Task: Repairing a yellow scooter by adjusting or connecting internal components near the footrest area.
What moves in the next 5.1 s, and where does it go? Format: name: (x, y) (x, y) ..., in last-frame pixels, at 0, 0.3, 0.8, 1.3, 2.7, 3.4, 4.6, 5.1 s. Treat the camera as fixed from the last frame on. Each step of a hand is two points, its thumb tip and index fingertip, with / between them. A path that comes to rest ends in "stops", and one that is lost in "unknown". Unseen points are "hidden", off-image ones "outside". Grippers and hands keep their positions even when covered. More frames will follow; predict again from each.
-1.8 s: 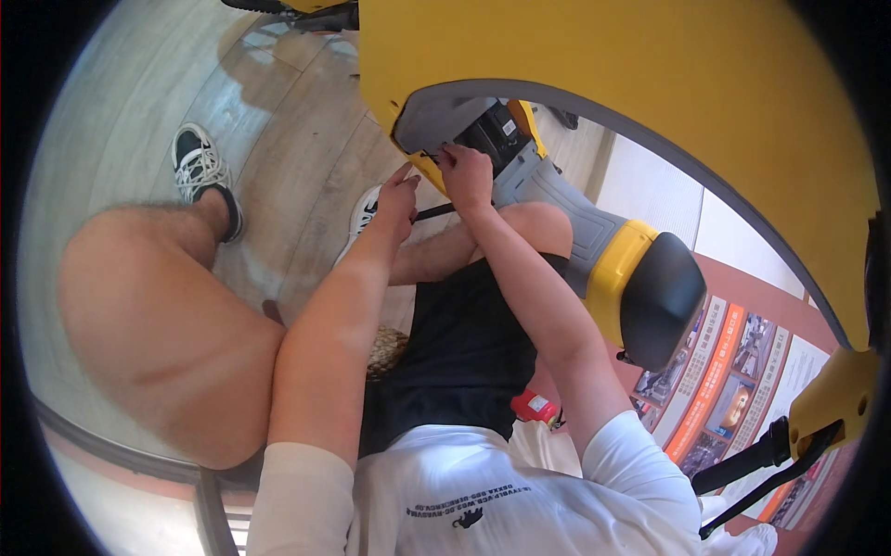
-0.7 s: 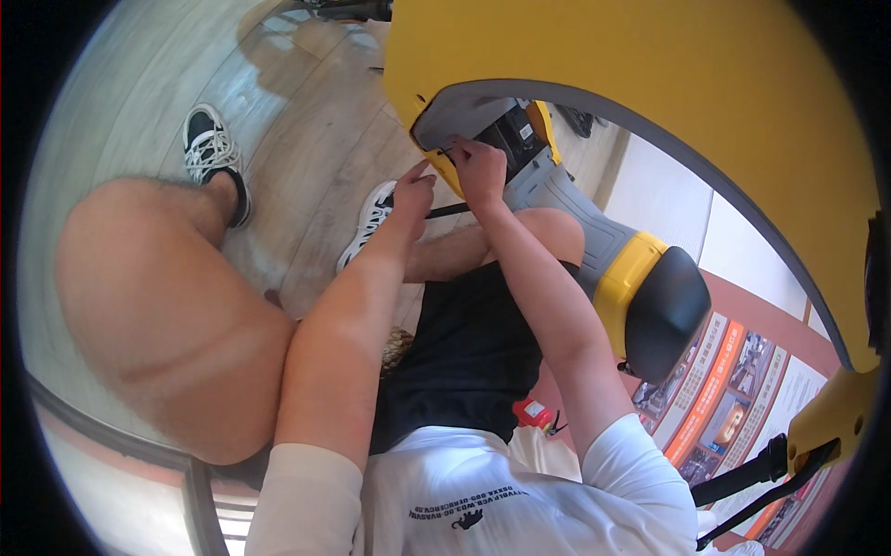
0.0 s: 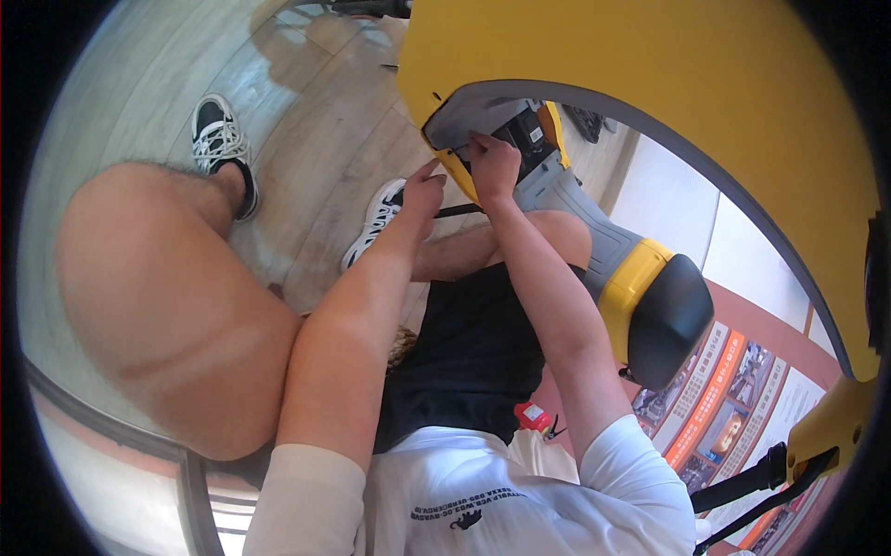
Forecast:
left hand: (444, 176)/(439, 160) (439, 170)/(440, 162) (457, 155)/(457, 167) (459, 156)/(458, 166) (457, 148)/(458, 156) (458, 148)/(459, 161) (468, 153)/(470, 157) (462, 152)/(458, 161)
right hand: (473, 139)/(471, 134) (465, 170)/(456, 160) (465, 164)/(460, 155) (463, 163)/(465, 157) (467, 156)/(462, 147) (468, 155)/(464, 147) (471, 155)/(466, 171) (480, 156)/(468, 148)

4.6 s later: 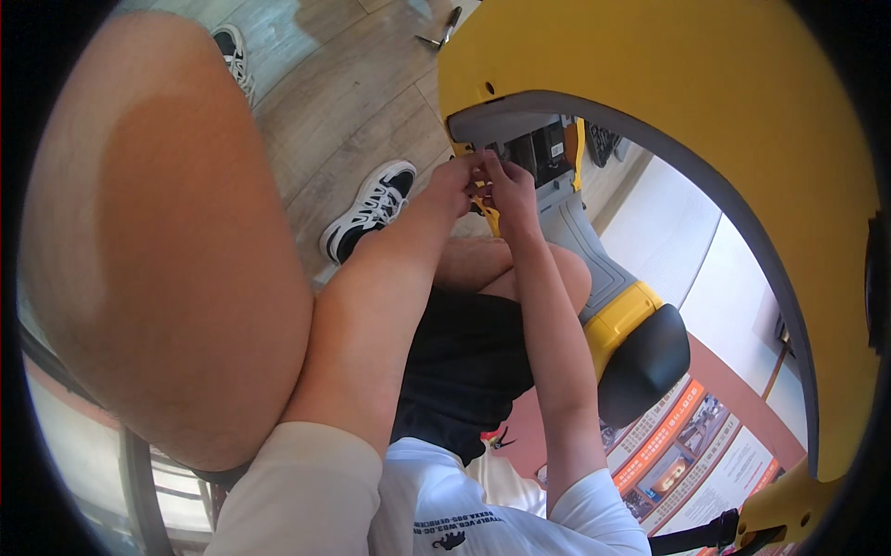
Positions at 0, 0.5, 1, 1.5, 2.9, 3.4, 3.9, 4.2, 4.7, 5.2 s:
right hand: (488, 156)/(478, 171) (498, 159)/(487, 148) (496, 158)/(497, 152) (489, 161)/(484, 148) (504, 164)/(498, 158) (503, 154)/(502, 148) (486, 158)/(480, 150) (497, 161)/(498, 154) (502, 157)/(507, 154) (497, 157)/(491, 149)

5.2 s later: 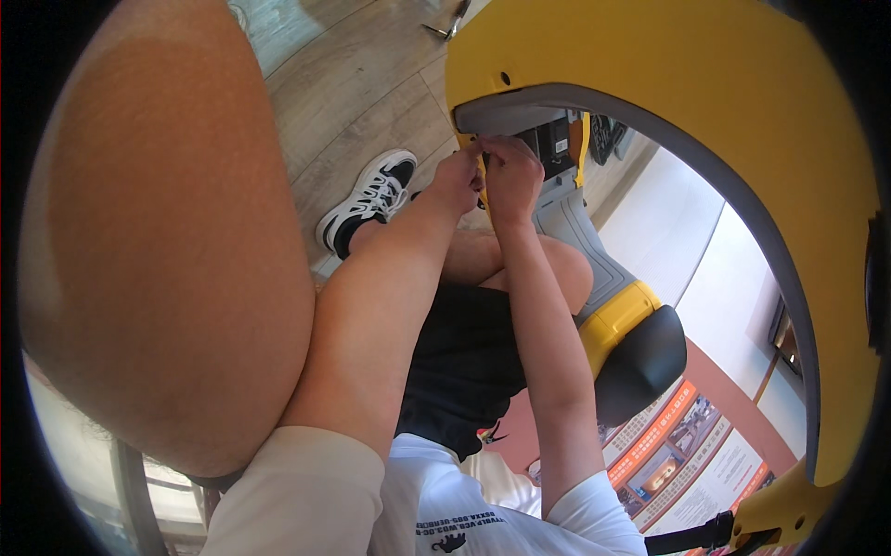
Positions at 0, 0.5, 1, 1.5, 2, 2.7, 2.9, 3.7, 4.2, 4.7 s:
black L-shaped hex key: (491, 150) (492, 150) (442, 151) (453, 156) (457, 158) (463, 158) (471, 161) hidden hidden hidden
left hand: (481, 140)/(481, 151) (481, 148)/(485, 148) (473, 162)/(468, 144) (476, 168)/(472, 144) (484, 165)/(478, 144) (493, 167)/(478, 141) (497, 166)/(484, 143) (474, 163)/(470, 147) stops
right hand: (495, 150)/(489, 141) (500, 166)/(497, 162) (500, 149)/(499, 136) (498, 142)/(504, 129) (504, 146)/(499, 138) (504, 157)/(490, 141) (507, 158)/(498, 145) stops

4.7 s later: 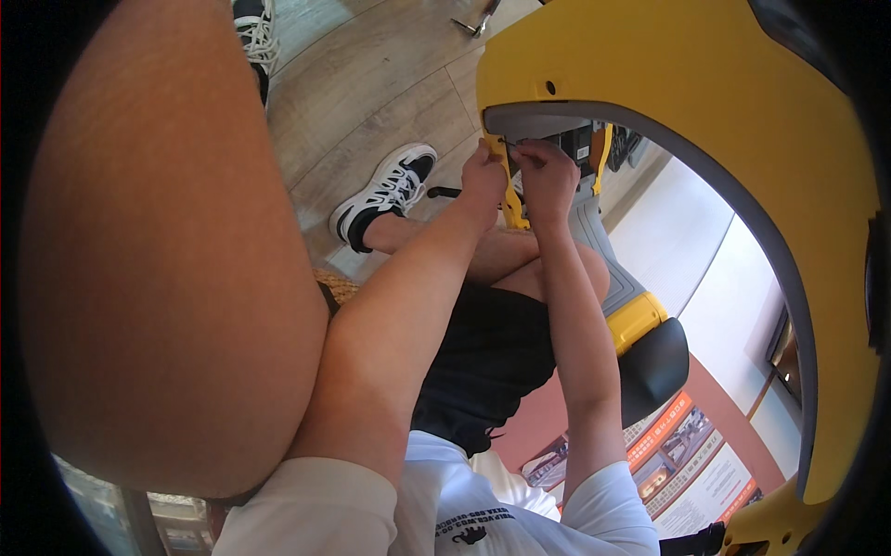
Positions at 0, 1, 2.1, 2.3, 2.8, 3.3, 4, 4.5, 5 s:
left hand: (496, 162)/(492, 142) (492, 145)/(493, 140) (505, 153)/(485, 132) (504, 145)/(490, 133) (497, 147)/(491, 139) (491, 144)/(479, 147) (491, 138)/(477, 141) (483, 143)/(482, 142) (484, 144)/(479, 144)
right hand: (519, 154)/(523, 148) (531, 162)/(525, 155) (519, 163)/(515, 153) (523, 167)/(518, 154) (524, 161)/(519, 152) (545, 165)/(537, 155) (510, 150)/(513, 152) (506, 143)/(510, 141) (504, 150)/(506, 146)

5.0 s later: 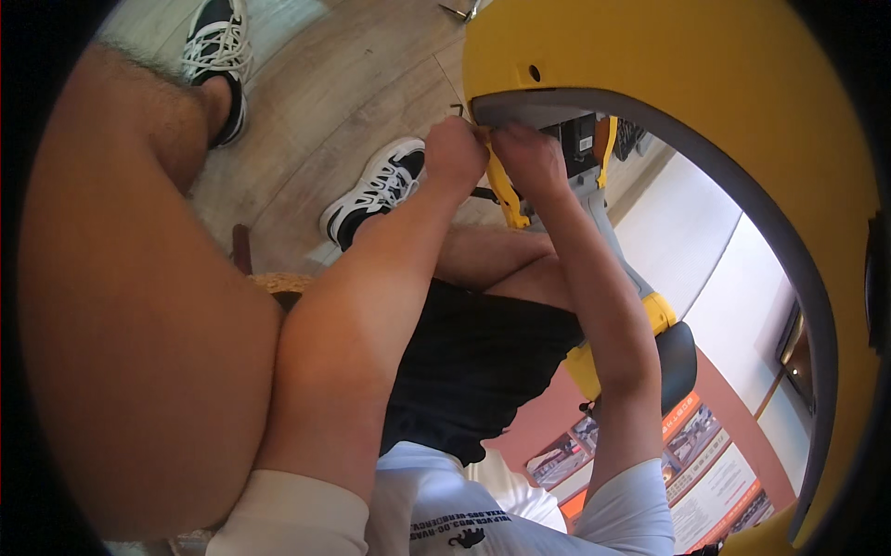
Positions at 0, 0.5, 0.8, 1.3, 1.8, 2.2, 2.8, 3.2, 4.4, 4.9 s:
black L-shaped hex key: (458, 108) (458, 109) (458, 110) (459, 107) (460, 108) (459, 107) (459, 109) (458, 109) (460, 125) (468, 129)
left hand: (479, 140)/(475, 140) (477, 138)/(473, 136) (482, 137)/(474, 138) (478, 137)/(474, 135) (479, 140)/(473, 138) (481, 137)/(474, 135) (486, 139)/(474, 142) (482, 138)/(471, 141) (484, 147)/(485, 138) (493, 157)/(491, 129)

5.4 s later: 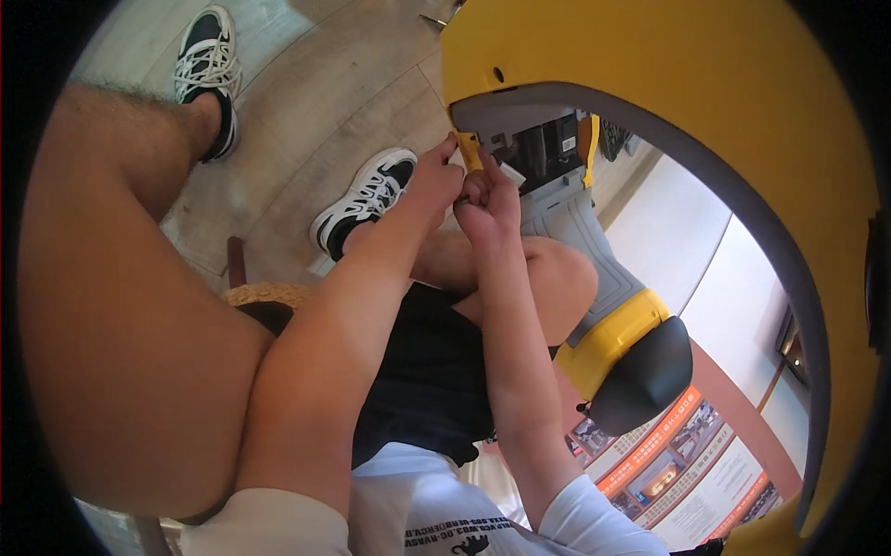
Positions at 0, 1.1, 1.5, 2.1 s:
right hand: (488, 158)/(481, 147) (478, 155)/(472, 140) (461, 163)/(463, 141) (468, 176)/(473, 144)

